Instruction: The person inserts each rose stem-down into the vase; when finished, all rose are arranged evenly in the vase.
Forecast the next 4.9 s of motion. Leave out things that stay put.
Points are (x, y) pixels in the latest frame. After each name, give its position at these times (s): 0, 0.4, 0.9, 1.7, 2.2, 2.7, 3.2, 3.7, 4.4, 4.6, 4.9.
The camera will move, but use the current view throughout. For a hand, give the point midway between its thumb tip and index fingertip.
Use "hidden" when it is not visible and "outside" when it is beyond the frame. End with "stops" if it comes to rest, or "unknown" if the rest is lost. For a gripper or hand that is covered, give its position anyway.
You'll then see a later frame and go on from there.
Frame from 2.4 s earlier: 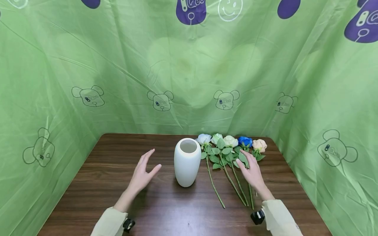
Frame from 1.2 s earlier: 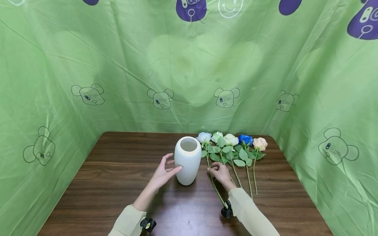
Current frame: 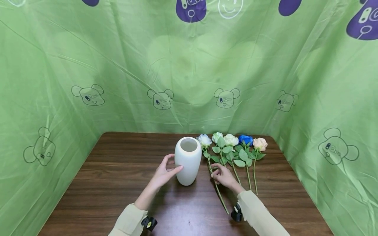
pale blue rose: (204, 140) (208, 130) (220, 111) (276, 91) (241, 67) (179, 86) (180, 93) (183, 123) (177, 119) stops
right hand: (211, 171) (214, 167) (218, 155) (238, 121) (213, 122) (192, 138) (190, 141) (187, 143) (196, 136) (207, 137) (217, 145)

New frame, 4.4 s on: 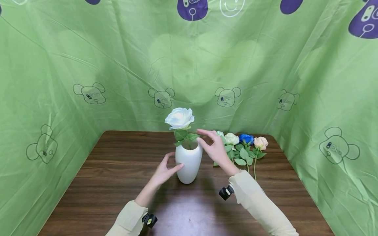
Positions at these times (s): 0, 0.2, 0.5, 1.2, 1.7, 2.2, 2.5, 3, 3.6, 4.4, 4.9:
pale green rose: (220, 135) (220, 135) (220, 135) (220, 135) (218, 136) (214, 135) (210, 131) (224, 111) (251, 88) (258, 69) (200, 79)
right hand: (197, 135) (207, 135) (218, 144) (225, 166) (225, 167) (221, 165) (221, 162) (224, 152) (234, 137) (226, 115) (198, 136)

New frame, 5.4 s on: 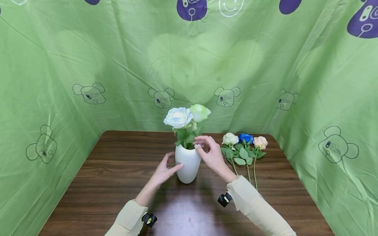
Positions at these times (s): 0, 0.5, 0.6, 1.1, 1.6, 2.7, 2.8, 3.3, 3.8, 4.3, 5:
cream rose: (230, 139) (230, 139) (230, 139) (230, 139) (230, 139) (230, 139) (230, 139) (233, 139) (228, 132) (226, 119) (247, 94)
right hand: (195, 143) (208, 139) (211, 140) (220, 147) (227, 155) (235, 169) (235, 169) (233, 167) (227, 164) (222, 157) (224, 140)

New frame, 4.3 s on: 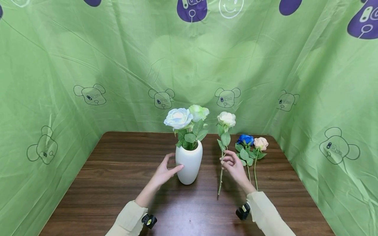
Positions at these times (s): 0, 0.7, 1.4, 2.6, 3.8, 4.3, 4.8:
cream rose: (226, 120) (247, 94) (264, 74) (194, 103) (199, 139) stops
right hand: (223, 158) (224, 141) (222, 119) (193, 146) (223, 149) (238, 159) (247, 165)

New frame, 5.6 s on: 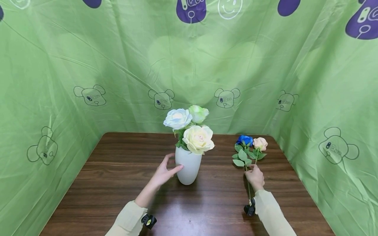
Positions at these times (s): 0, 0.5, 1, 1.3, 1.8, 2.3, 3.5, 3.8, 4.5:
dark blue rose: (245, 141) (238, 140) (235, 128) (235, 117) (251, 97) (279, 75) (225, 80) (223, 87) (228, 90)
right hand: (248, 171) (238, 168) (231, 160) (229, 155) (233, 141) (240, 119) (205, 129) (205, 133) (217, 114)

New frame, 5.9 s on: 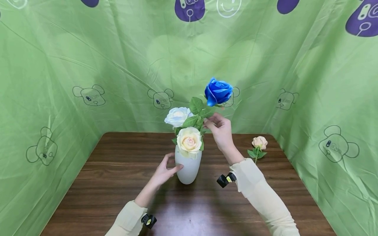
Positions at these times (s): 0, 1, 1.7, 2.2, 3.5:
dark blue rose: (218, 92) (212, 84) (199, 95) (193, 99) (196, 115)
right hand: (205, 119) (205, 114) (197, 123) (194, 126) (200, 135)

